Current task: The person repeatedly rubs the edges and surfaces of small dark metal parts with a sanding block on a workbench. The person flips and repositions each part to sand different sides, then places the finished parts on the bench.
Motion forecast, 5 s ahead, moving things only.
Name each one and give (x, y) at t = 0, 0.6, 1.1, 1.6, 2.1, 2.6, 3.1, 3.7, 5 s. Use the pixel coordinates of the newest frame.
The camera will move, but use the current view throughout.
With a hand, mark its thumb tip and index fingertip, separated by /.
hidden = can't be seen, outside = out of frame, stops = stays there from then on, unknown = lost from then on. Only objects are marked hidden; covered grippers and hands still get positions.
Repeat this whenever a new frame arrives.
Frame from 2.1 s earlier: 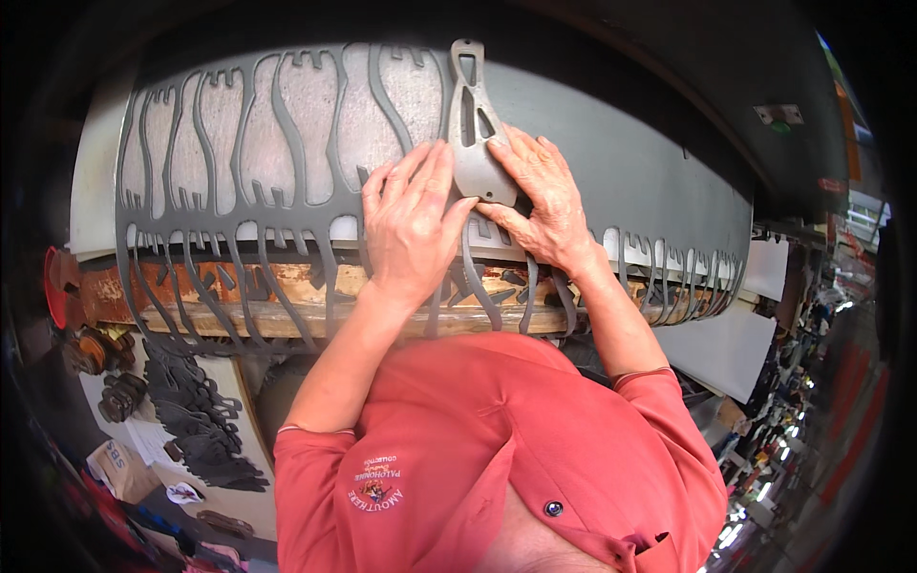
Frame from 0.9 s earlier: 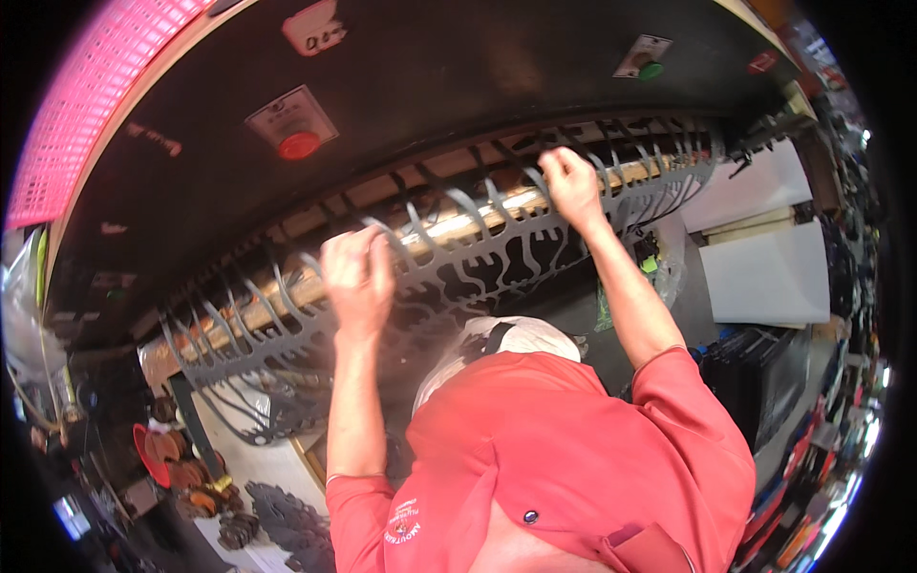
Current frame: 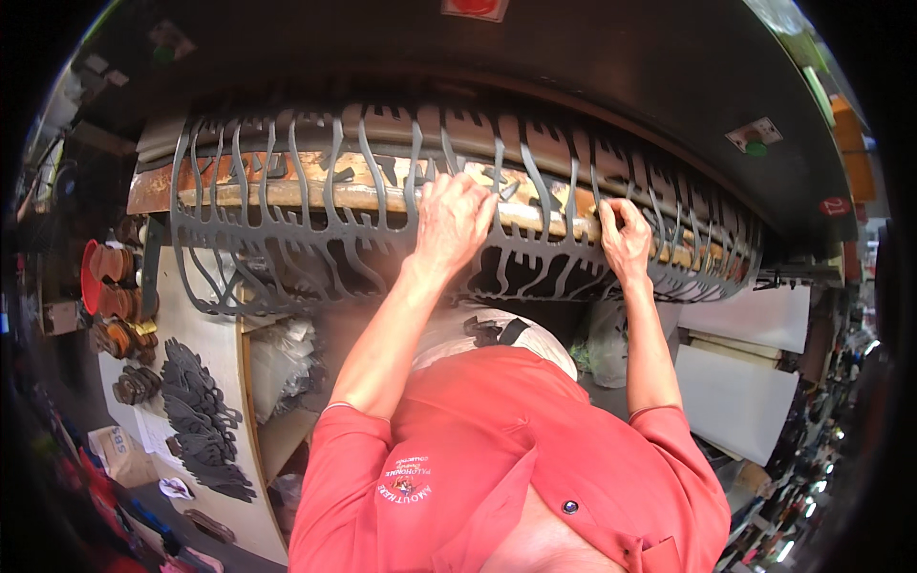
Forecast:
metal cutting die: hidden (457, 68) (504, 36) (590, 29) (539, 88) (607, 103) (580, 91) (548, 93) (568, 119)
gray cut-out shoe upper piece: hidden hidden hidden hidden hidden (409, 104) (392, 121) (394, 100) (394, 100)
left hand: (491, 200)/(484, 197) (425, 93)/(435, 75) (439, 103)/(447, 78) (462, 85)/(446, 57) (540, 96)/(528, 79) (355, 91)/(379, 87) (326, 112)/(338, 102) (522, 84)/(522, 79) (570, 151)/(558, 104)
right hand: (604, 204)/(605, 207) (439, 111)/(452, 62) (506, 35)/(498, 22) (629, 50)/(609, 21) (558, 85)/(549, 75) (621, 113)/(617, 92) (552, 114)/(573, 82) (543, 146)/(568, 85) (557, 173)/(548, 140)

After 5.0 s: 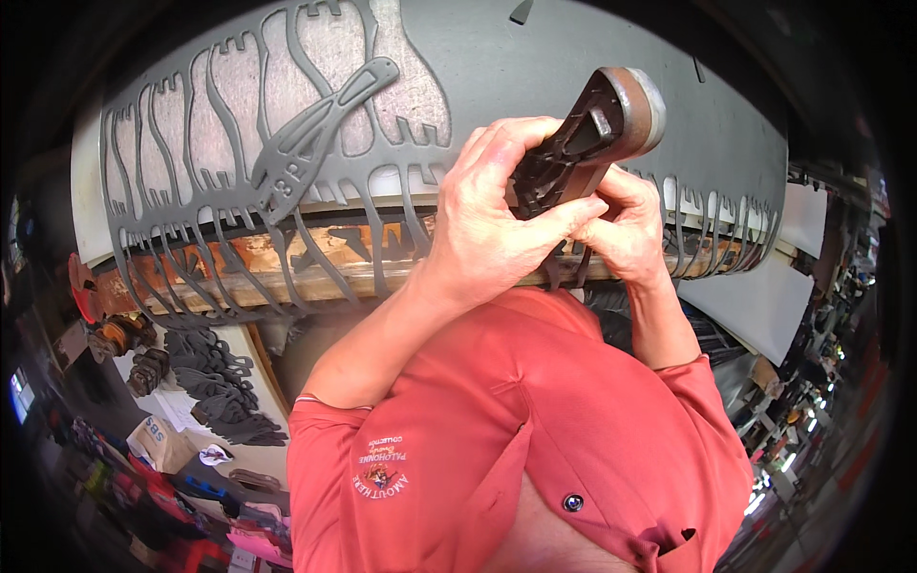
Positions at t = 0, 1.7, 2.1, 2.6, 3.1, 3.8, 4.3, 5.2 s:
metal cutting die: (580, 143) (600, 126) (612, 130) (609, 121) (620, 128) (600, 117) (592, 118) (586, 117)
small gray scrap strip: hidden hidden hidden hidden (574, 151) (554, 132) (525, 135) (494, 116)
left hand: (580, 209)/(568, 131) (549, 147)/(551, 120) (561, 161)/(555, 131) (561, 162)/(554, 130) (565, 169)/(560, 143) (531, 140)/(533, 123) (515, 144)/(516, 126) (492, 115)/(506, 100)
right hand: (560, 222)/(549, 170) (591, 182)/(569, 150) (609, 190)/(581, 173) (600, 184)/(579, 150) (623, 187)/(588, 173) (608, 174)/(569, 147) (611, 163)/(571, 143) (608, 160)/(570, 138)

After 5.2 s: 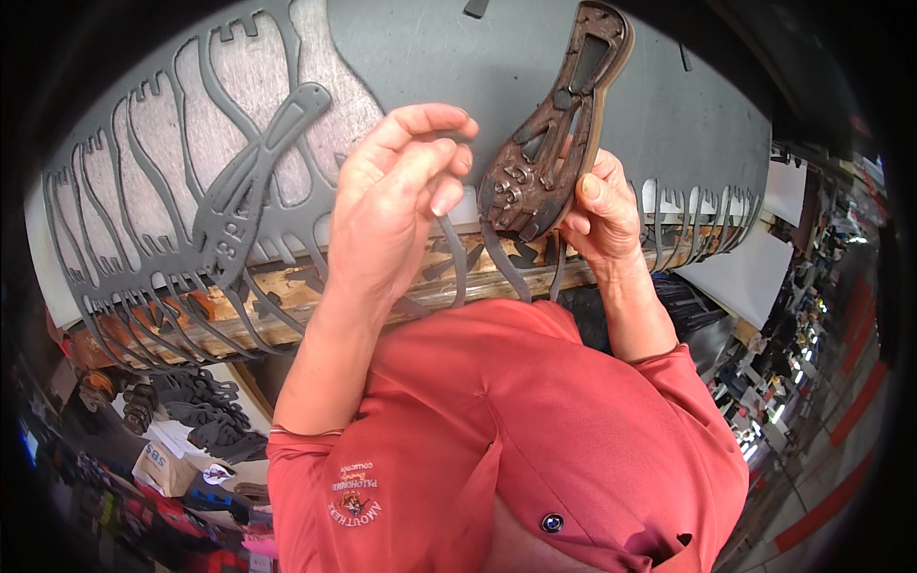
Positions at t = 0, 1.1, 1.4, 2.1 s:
metal cutting die: (559, 126) (597, 173) (590, 170) (584, 167)
left hand: (446, 139)/(462, 115) (553, 249)/(555, 158) (554, 251)/(557, 161) (505, 165)/(504, 151)
right hand: (584, 180)/(539, 150) (584, 243)/(549, 203) (595, 229)/(542, 188) (601, 218)/(550, 188)

